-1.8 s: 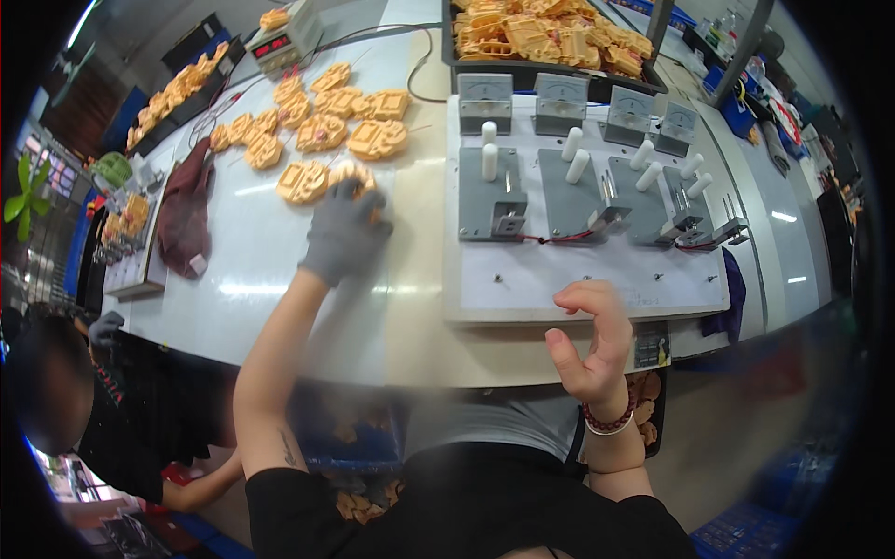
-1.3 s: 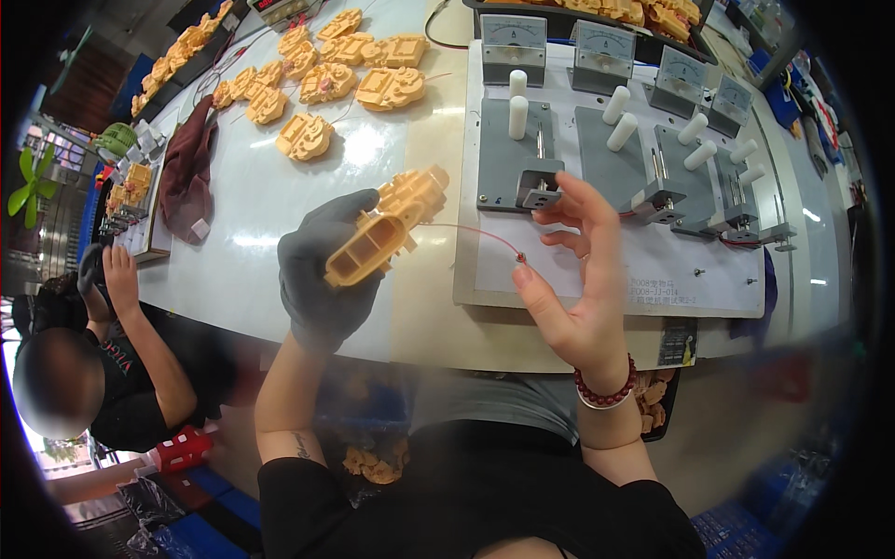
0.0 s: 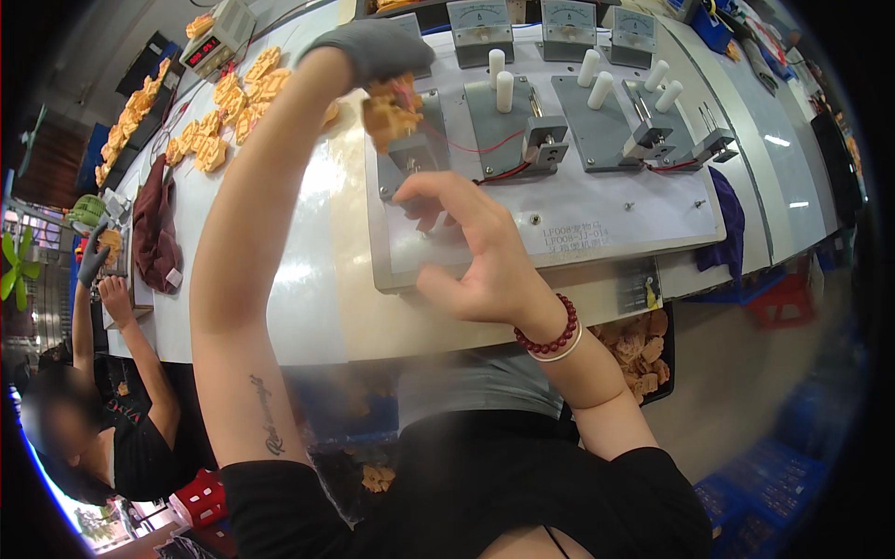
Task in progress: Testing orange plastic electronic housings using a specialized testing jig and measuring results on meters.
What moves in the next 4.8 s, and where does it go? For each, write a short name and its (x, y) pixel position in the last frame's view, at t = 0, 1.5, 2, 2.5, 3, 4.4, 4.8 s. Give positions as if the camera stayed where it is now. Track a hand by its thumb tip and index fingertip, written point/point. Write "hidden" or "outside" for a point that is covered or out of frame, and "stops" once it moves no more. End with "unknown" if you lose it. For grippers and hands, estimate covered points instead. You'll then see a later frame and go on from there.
orange plastic housing: (329, 115) (312, 225) (450, 53) (514, 94) stops
orange plastic housing: (244, 174) (244, 174) (248, 176) (252, 179) (256, 181) (341, 154) (639, 98)
left hand: (412, 60)/(407, 64) (298, 244)/(257, 211) outside/(448, 8) (539, 63)/(516, 41) (275, 183)/(242, 164) (244, 188)/(248, 99) (671, 66)/(620, 58)
right hand: (436, 261)/(406, 200) (558, 241)/(557, 178) (548, 246)/(542, 174) (546, 249)/(546, 170) (683, 288)/(683, 273) (645, 218)/(656, 160) (633, 223)/(652, 174)

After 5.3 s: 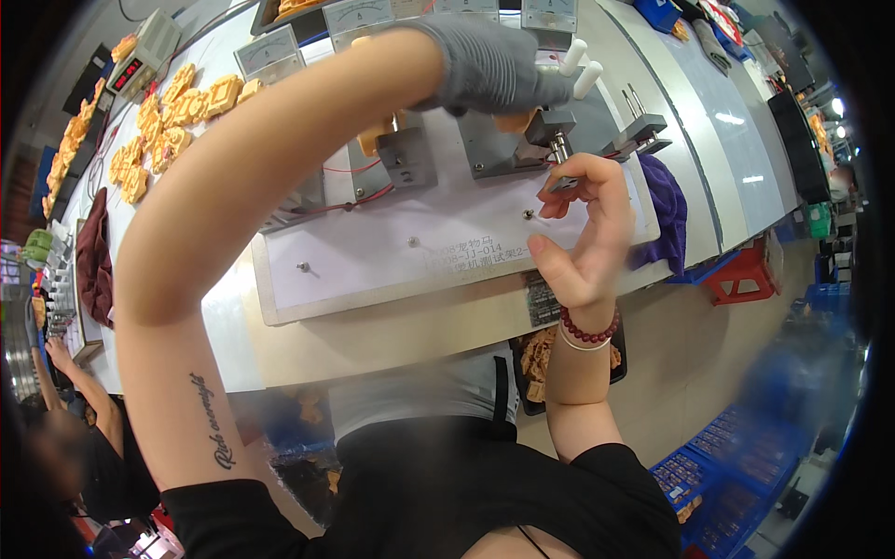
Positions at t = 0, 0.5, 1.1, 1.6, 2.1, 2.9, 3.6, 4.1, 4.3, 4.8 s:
orange plastic housing: (515, 112) (504, 78) stops
orange plastic housing: (221, 95) (221, 95) (194, 132) (184, 120) (572, 34) (599, 81) stops
left hand: (559, 84)/(520, 75) (206, 52)/(193, 42) (170, 119)/(181, 104) (123, 116)/(159, 67) (574, 13)/(561, 17) (354, 282)/(334, 287) (373, 276)/(355, 277) (439, 251)/(422, 250) stops
right hand: (536, 236)/(558, 173) (627, 302)/(653, 254) (658, 239)/(682, 201) (651, 194)/(665, 159) (630, 189)/(649, 157) (617, 194)/(626, 206) (525, 212)/(540, 218) (628, 186)/(636, 176) (699, 114)/(657, 98) (715, 130)/(644, 85)

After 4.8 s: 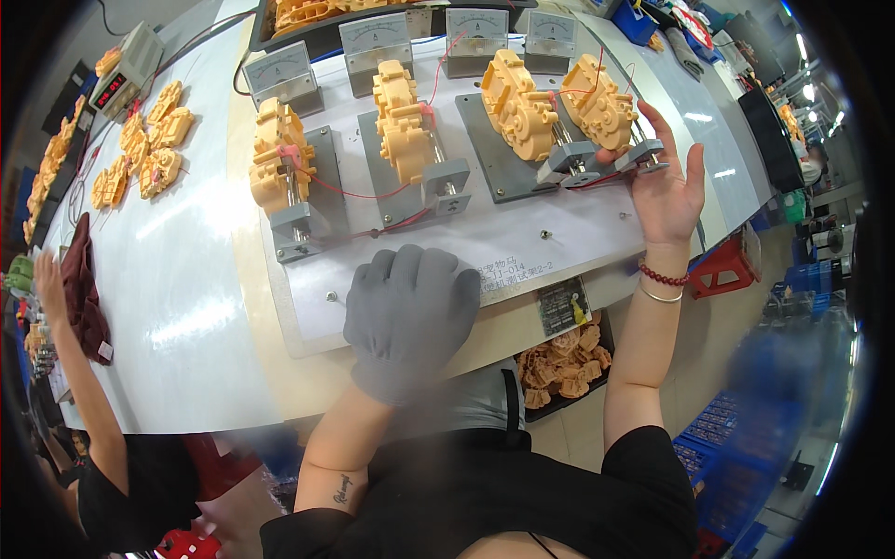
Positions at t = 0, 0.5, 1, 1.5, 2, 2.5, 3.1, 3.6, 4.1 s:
purple cloth: (656, 220) (656, 220) (656, 220) (656, 220) (639, 211) (639, 228) (641, 229) (643, 226) (646, 200)
right hand: (703, 145)/(636, 104) (699, 143)/(633, 106) (694, 149)/(638, 102) (700, 175)/(706, 152) (631, 242)/(633, 200) (638, 220)/(642, 225) (639, 220)/(642, 223) (644, 211)/(646, 224) (642, 207)/(652, 191)

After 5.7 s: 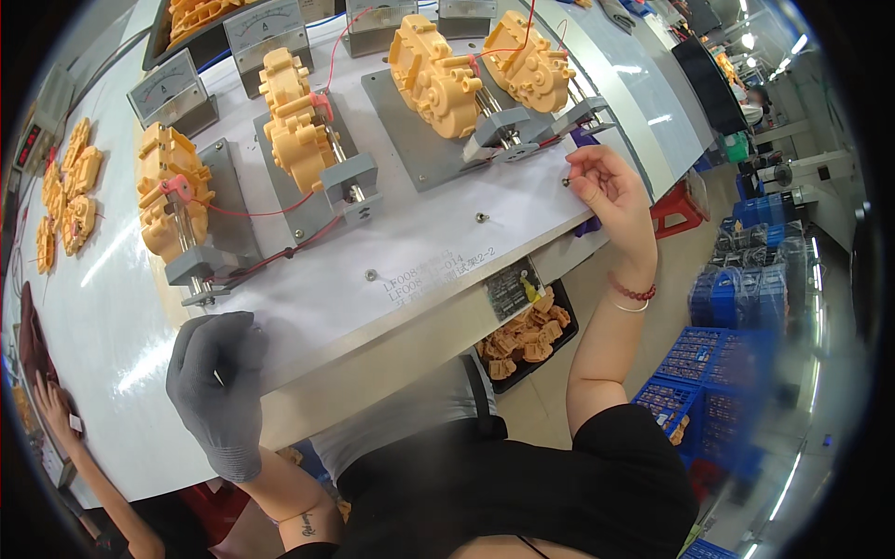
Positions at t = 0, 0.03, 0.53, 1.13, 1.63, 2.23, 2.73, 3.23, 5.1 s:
left hand: (253, 336)/(239, 325) (254, 336)/(238, 325) (251, 336)/(238, 325) (369, 287)/(347, 278) (320, 310)/(302, 323) (250, 332)/(238, 326) (239, 334)/(241, 327) (238, 341)/(240, 329) (246, 344)/(244, 332)
right hand: (573, 180)/(569, 161) (573, 180)/(569, 160) (572, 180)/(570, 158) (574, 167)/(589, 153) (484, 208)/(494, 191) (543, 176)/(543, 178) (534, 184)/(537, 181) stops

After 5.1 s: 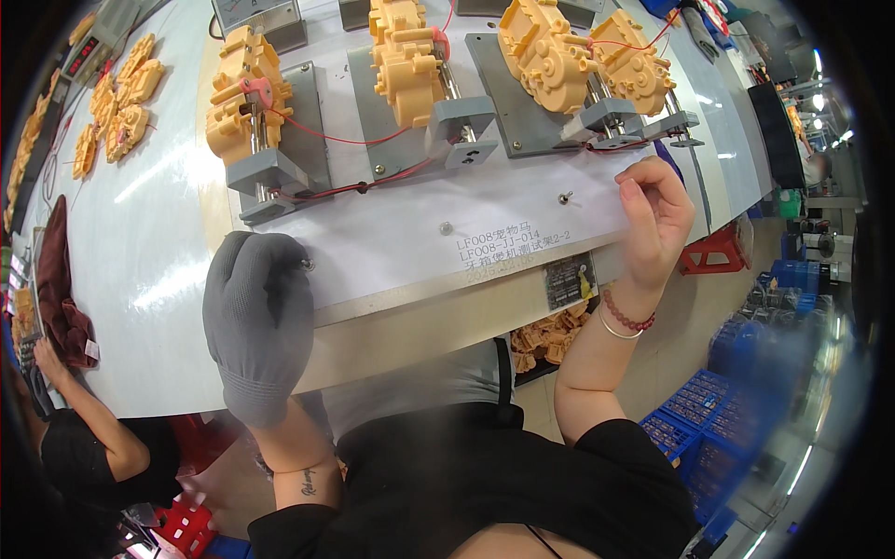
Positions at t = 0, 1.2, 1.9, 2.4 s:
left hand: (288, 276)/(290, 263) (305, 274)/(292, 259) (313, 278)/(291, 262) (316, 279)/(288, 262)

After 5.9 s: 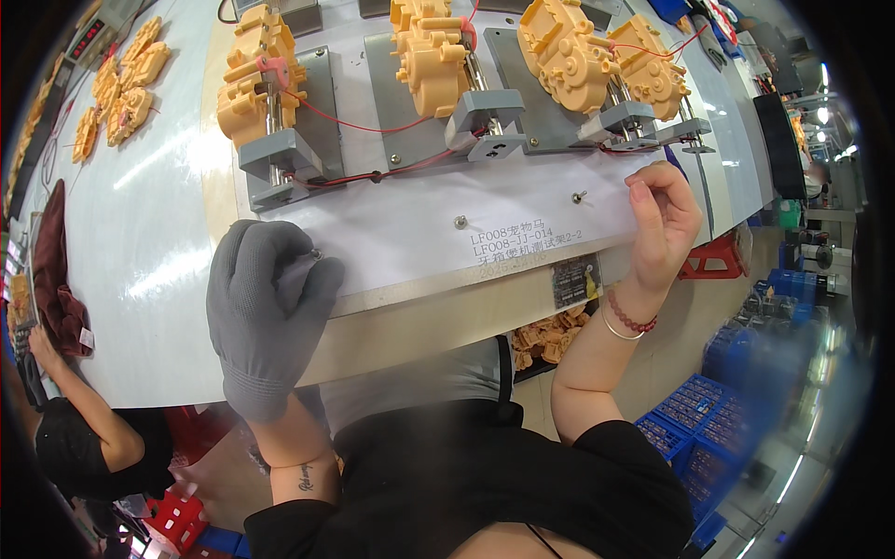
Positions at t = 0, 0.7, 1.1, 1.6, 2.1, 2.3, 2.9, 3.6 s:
right hand: (633, 185)/(635, 181) (605, 225)/(615, 221) (475, 227)/(474, 220) (576, 211)/(584, 185) (637, 200)/(643, 186) (651, 187)/(656, 179) (688, 213)/(693, 193) (679, 200)/(699, 181)

